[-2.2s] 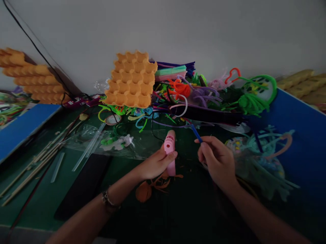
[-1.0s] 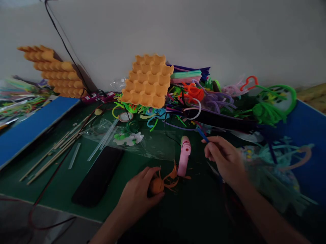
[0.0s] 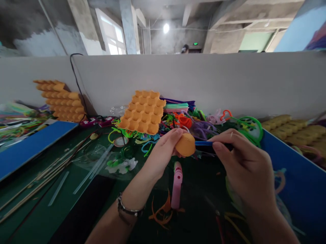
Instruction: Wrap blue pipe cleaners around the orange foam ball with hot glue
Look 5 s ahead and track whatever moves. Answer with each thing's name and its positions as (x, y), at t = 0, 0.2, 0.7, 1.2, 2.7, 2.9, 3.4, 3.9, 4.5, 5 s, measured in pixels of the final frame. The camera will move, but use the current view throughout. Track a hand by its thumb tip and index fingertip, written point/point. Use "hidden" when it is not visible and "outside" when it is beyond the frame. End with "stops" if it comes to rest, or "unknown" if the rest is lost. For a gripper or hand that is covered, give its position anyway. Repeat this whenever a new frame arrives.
orange foam ball: (185, 144) (186, 146) (186, 147) (186, 148) (186, 147) (186, 149) (187, 151) (186, 149) (187, 152) (188, 152)
blue pipe cleaner: (208, 144) (207, 143) (208, 147) (202, 153) (209, 152) (208, 152) (196, 156) (207, 155) stops
left hand: (187, 128)/(189, 136) (187, 131)/(190, 138) (193, 138)/(191, 141) (197, 141)/(195, 144) (193, 161)/(194, 132) (193, 161)/(194, 132) (197, 165)/(195, 134) (193, 162)/(197, 135) (194, 165)/(199, 144) (193, 164)/(199, 144)
right hand: (210, 142)/(206, 147) (210, 140)/(206, 148) (208, 141)/(210, 150) (203, 147)/(207, 155) (199, 147)/(204, 153) (198, 148)/(201, 152) (202, 153)/(200, 158) (198, 151)/(199, 156) stops

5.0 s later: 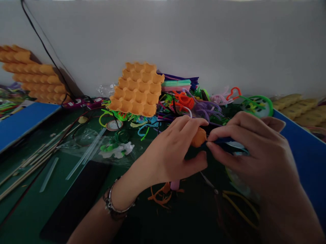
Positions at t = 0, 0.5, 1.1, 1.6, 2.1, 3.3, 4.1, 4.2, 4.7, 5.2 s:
orange foam ball: (199, 137) (199, 135) (200, 137) (199, 136) (198, 136) (196, 139) (195, 140) (195, 141) (192, 137) (184, 127)
blue pipe cleaner: (222, 140) (221, 139) (227, 142) (224, 138) (223, 140) (206, 146) (204, 147) (204, 147) (207, 134) (200, 113)
left hand: (201, 150)/(210, 126) (203, 150)/(214, 120) (199, 148)/(212, 118) (201, 147)/(208, 118) (202, 150)/(210, 116) (195, 152)/(211, 115) (192, 153)/(212, 115) (191, 156)/(212, 117) (189, 151)/(204, 114) (184, 136)/(187, 107)
right hand: (208, 137)/(212, 142) (208, 135)/(210, 140) (208, 137)/(213, 143) (211, 139)/(211, 143) (210, 137)/(211, 143) (205, 140)/(212, 143) (206, 140)/(211, 146) (205, 140)/(211, 145) (203, 134)/(211, 131) (193, 135)/(195, 122)

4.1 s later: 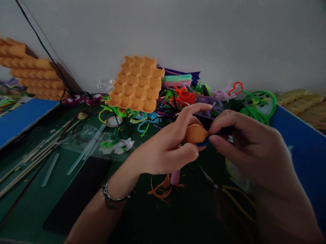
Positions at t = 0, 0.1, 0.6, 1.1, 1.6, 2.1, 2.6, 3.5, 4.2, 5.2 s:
orange foam ball: (196, 135) (195, 135) (192, 132) (184, 122) (194, 128) (194, 127) (195, 129) (199, 137) (199, 139) (198, 136)
blue pipe cleaner: (205, 142) (205, 142) (208, 129) (201, 107) (222, 92) (223, 85) (227, 78) (219, 97) (227, 73) (233, 82)
left hand: (192, 148)/(214, 109) (192, 151)/(214, 111) (189, 146)/(206, 108) (184, 131)/(187, 102) (198, 132)/(197, 104) (194, 136)/(198, 103) (198, 141)/(211, 105) (206, 150)/(223, 108) (207, 152)/(223, 106) (200, 146)/(219, 103)
right hand: (207, 135)/(212, 141) (206, 134)/(212, 139) (203, 129)/(213, 126) (193, 130)/(195, 117) (188, 134)/(190, 125) (190, 135)/(190, 125) (199, 134)/(196, 122) (205, 130)/(206, 131) (201, 130)/(201, 134) (205, 121)/(200, 122)

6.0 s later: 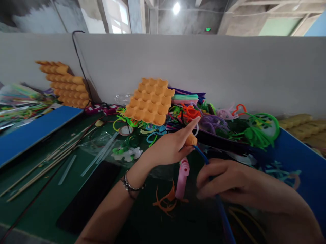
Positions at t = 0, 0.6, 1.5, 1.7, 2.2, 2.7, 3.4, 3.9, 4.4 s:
orange foam ball: (191, 140) (153, 164) (152, 158) (152, 158) (153, 159) (151, 160) (153, 163) (153, 166) (147, 167)
blue pipe cleaner: (216, 193) (226, 129) (173, 117) (178, 136) (180, 138) (178, 134) (188, 160) (186, 164) (179, 163)
long translucent glue stick: (99, 155) (99, 155) (99, 155) (99, 155) (100, 157) (169, 165) hidden hidden (230, 206)
left hand: (192, 149)/(198, 118) (158, 152)/(157, 141) (156, 149)/(156, 147) (155, 150)/(156, 148) (150, 149)/(153, 141) (151, 153)/(151, 139) (155, 160)/(152, 145) (159, 162)/(160, 149) (182, 179)/(181, 180)
right hand: (207, 192)/(197, 203) (200, 154)/(195, 152) unknown

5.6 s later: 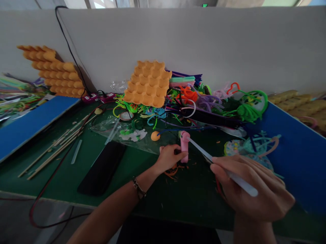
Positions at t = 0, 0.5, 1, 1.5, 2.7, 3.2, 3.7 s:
pink hot glue gun: (184, 145) (184, 141) (183, 139) (182, 139) stops
long translucent glue stick: (216, 163) (224, 159) (231, 155) (236, 151) hidden hidden (230, 135)
left hand: (185, 152)/(183, 154) (184, 151)/(179, 153) (181, 149)/(178, 151) (181, 149)/(178, 151) (180, 148)/(177, 150) stops

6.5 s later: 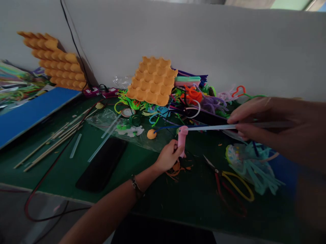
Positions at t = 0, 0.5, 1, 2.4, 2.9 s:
long translucent glue stick: (233, 127) (235, 119) (220, 117) (208, 123) (206, 125)
left hand: (183, 146)/(181, 150) (186, 147)/(183, 151) (187, 147)/(184, 152) (190, 145)/(184, 151) (190, 145)/(184, 150)
right hand: (236, 125)/(233, 127) (215, 125)/(215, 125) (200, 123)/(207, 127) unknown

